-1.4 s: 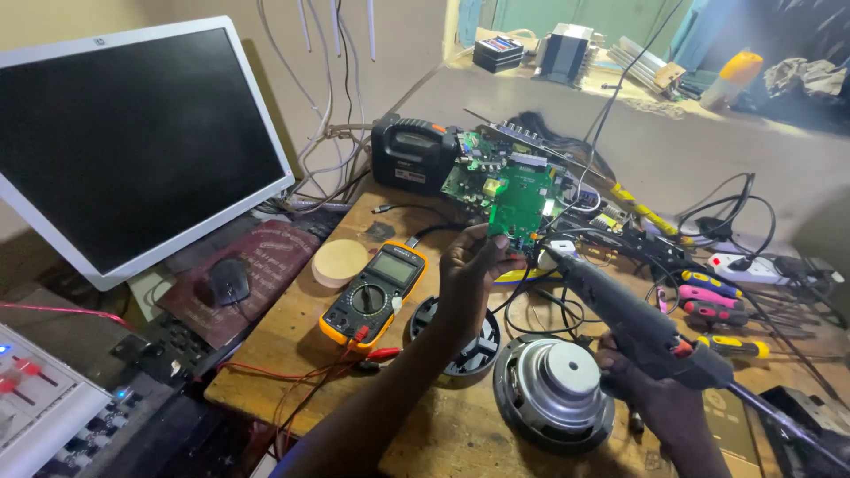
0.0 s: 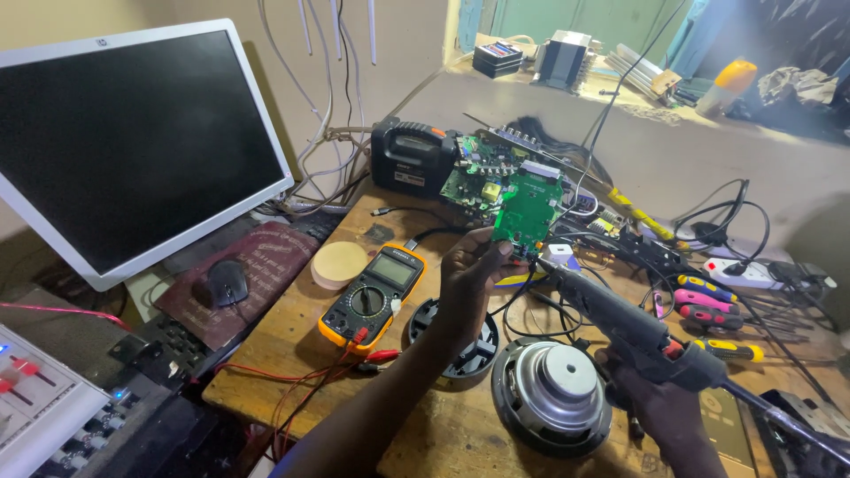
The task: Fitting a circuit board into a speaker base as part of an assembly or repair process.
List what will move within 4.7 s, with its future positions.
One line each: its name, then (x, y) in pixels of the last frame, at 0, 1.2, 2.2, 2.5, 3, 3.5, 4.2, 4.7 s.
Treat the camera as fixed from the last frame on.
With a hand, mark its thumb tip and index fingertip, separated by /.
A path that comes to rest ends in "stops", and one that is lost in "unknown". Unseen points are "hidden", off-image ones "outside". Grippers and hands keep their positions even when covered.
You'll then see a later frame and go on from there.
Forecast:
small green circuit board: (529, 211) (505, 214) (481, 221) (473, 224) (469, 226) (472, 226) stops
dark gray hot glue gun: (634, 328) (641, 322) (604, 335) (597, 334) (613, 328) (612, 326) (609, 326) (604, 324)
left hand: (508, 247)/(511, 240) (501, 245)/(493, 247) (496, 242)/(479, 261) (492, 243)/(487, 256) (495, 244)/(485, 272) (496, 243)/(484, 270) (500, 243)/(509, 247) (503, 243)/(484, 273)
right hand: (610, 360)/(609, 348) (606, 350)/(605, 333) (579, 357)/(595, 332) (570, 365)/(596, 310) (586, 352)/(619, 323) (585, 357)/(618, 310) (588, 351)/(612, 323) (585, 353)/(607, 321)

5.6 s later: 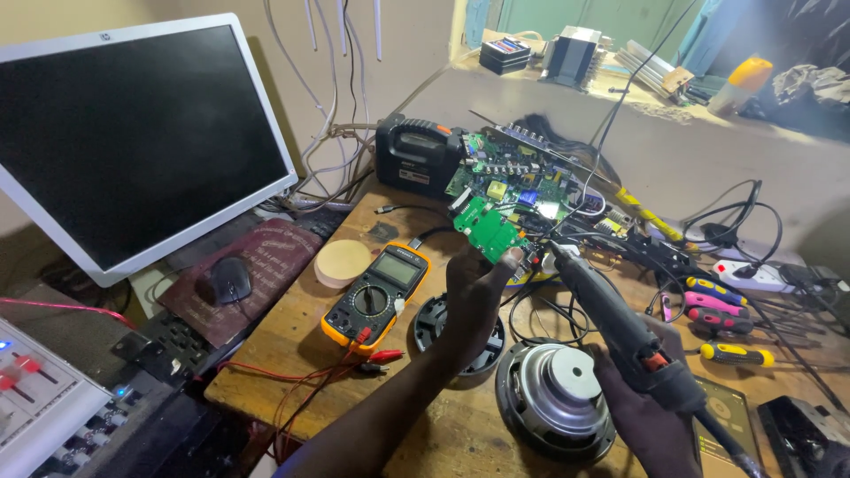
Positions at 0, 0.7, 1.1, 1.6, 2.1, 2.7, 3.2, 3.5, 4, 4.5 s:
dark gray hot glue gun: (623, 331) (614, 330) (615, 331) (624, 334) (629, 336) (608, 334) (599, 339) (606, 339) (651, 357) (641, 336)
left hand: (517, 251)/(511, 272) (517, 253)/(518, 258) (513, 249)/(522, 244) (504, 247)/(506, 229) (509, 248)/(513, 234) (510, 248)/(511, 233) (500, 244)/(499, 238) (498, 243)/(500, 233) (507, 247)/(513, 235) (504, 248)/(503, 235)
right hand: (599, 354)/(632, 319) (591, 355)/(618, 327) (592, 355)/(620, 331) (599, 356)/(632, 329) (599, 358)/(636, 328) (588, 359)/(614, 332) (589, 367)/(606, 334) (590, 363)/(614, 333) (617, 363)/(666, 344) (600, 362)/(641, 321)

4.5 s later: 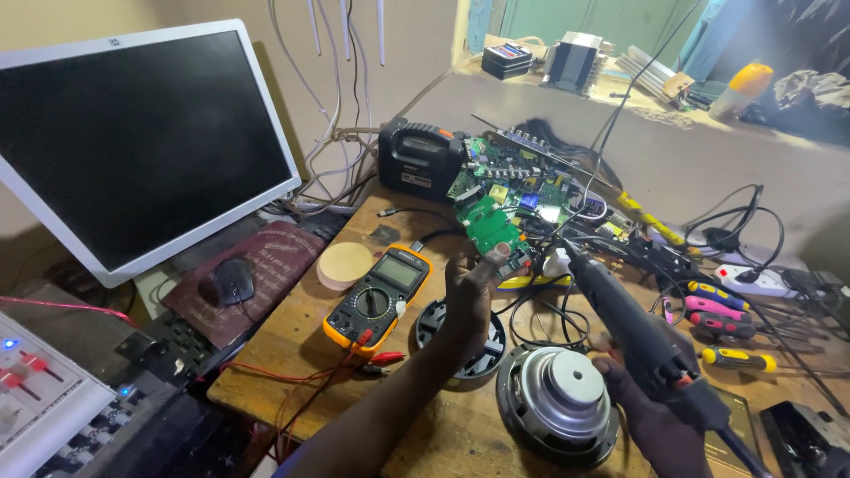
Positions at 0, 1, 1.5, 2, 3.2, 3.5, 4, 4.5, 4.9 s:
small green circuit board: (490, 228) (511, 219) (525, 218) (527, 218) (539, 223) (544, 226) (551, 236) (529, 220) (514, 215)
left hand: (505, 250)/(504, 238) (507, 244)/(506, 240) (508, 245)/(515, 238) (509, 245)/(513, 242) (515, 250)/(520, 249) (518, 251)/(523, 249) (521, 260)/(524, 249) (509, 248)/(516, 245) (503, 242)/(510, 235)
right hand: (601, 364)/(642, 324) (616, 361)/(627, 359) (615, 361)/(617, 360) (606, 372)/(634, 333) (609, 368)/(635, 337) (609, 369)/(636, 339) (608, 367)/(634, 338) (610, 366)/(634, 338) (614, 367)/(640, 340)

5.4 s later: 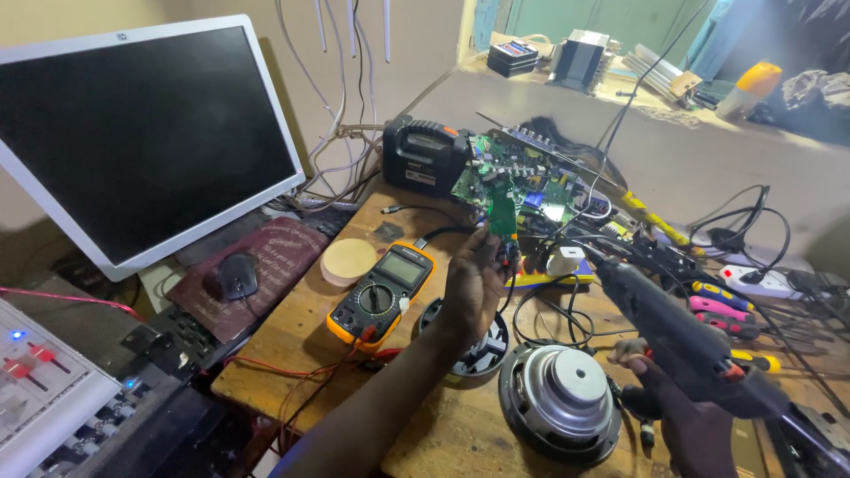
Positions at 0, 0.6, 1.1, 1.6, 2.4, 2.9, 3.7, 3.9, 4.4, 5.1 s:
small green circuit board: (502, 212) (508, 216) (507, 216) (507, 216) (507, 217) (509, 219) (509, 218) (508, 216) (511, 214) (524, 216)
dark gray hot glue gun: (680, 339) (624, 340) (627, 340) (639, 340) (643, 340) (654, 337) (624, 338) (621, 337) (623, 335) (650, 337)
right hand: (636, 362)/(636, 351) (596, 369)/(625, 341) (597, 372)/(631, 329) (602, 372)/(636, 326) (607, 378)/(641, 334) (617, 369)/(608, 350) (598, 363)/(631, 349) (598, 363)/(630, 353) (601, 363)/(630, 353) (620, 359)/(659, 338)

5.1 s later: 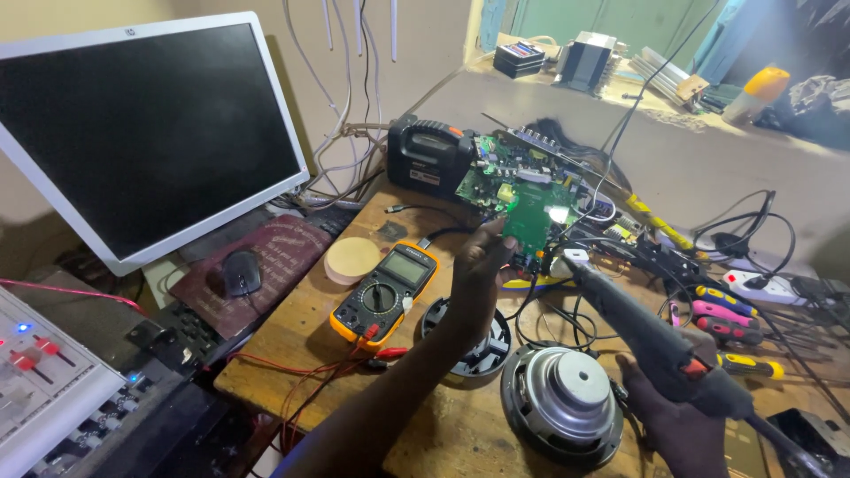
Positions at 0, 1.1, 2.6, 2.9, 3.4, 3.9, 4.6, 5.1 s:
small green circuit board: (530, 216) (525, 217) (526, 217) (517, 219) (514, 218) (531, 234) (516, 222) (541, 241)
dark gray hot glue gun: (655, 340) (648, 340) (637, 340) (662, 331) (740, 323) (708, 309) (647, 338) (789, 323)
left hand: (512, 242)/(512, 219) (514, 244)/(514, 225) (513, 244)/(518, 224) (509, 242)/(515, 221) (508, 240)/(516, 224) (520, 253)/(521, 247) (505, 245)/(507, 235) (527, 256)/(527, 249)
right hand: (624, 361)/(663, 341) (611, 366)/(616, 358) (607, 362)/(623, 360) (628, 403)/(625, 352) (679, 332)/(685, 340) (686, 338)/(701, 328) (643, 376)/(669, 339) (757, 328)/(807, 318)

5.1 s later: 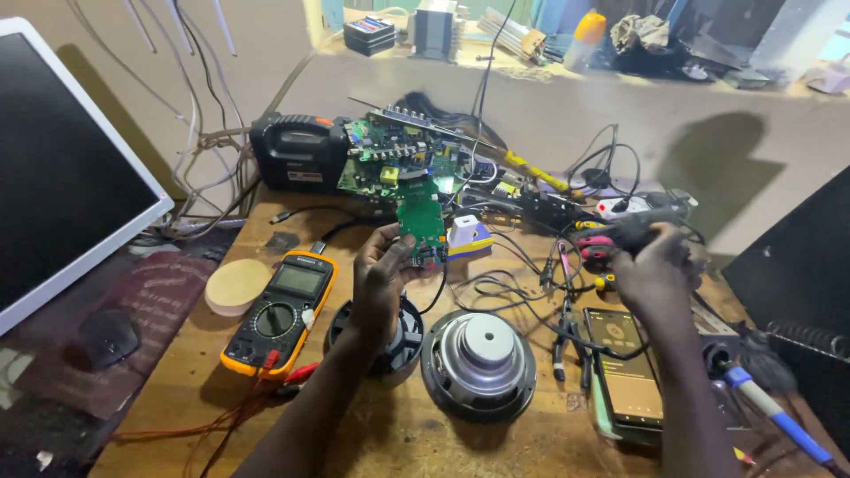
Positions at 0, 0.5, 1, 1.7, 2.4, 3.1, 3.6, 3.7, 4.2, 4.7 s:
small green circuit board: (421, 220) (422, 217) (441, 229) (420, 210) (425, 210) (422, 211) (425, 211) (425, 211) (414, 210) (413, 212)
dark gray hot glue gun: (637, 242) (620, 252) (625, 254) (610, 260) stops
left hand: (410, 239)/(411, 231) (412, 237)/(415, 227) (429, 248)/(429, 233) (410, 232)/(406, 224) (406, 234)/(402, 224) (404, 232)/(402, 226) (408, 235)/(406, 229) (408, 234)/(406, 229) (401, 232)/(399, 225) (399, 234)/(397, 224)
right hand: (618, 251)/(653, 232) (600, 262)/(639, 246) (538, 246)/(555, 222) (456, 270)/(448, 235) (457, 262)/(451, 249) (466, 269)/(450, 250) (467, 264)/(454, 249) (467, 264)/(458, 241) (512, 238)/(513, 205) (495, 274)/(495, 262)

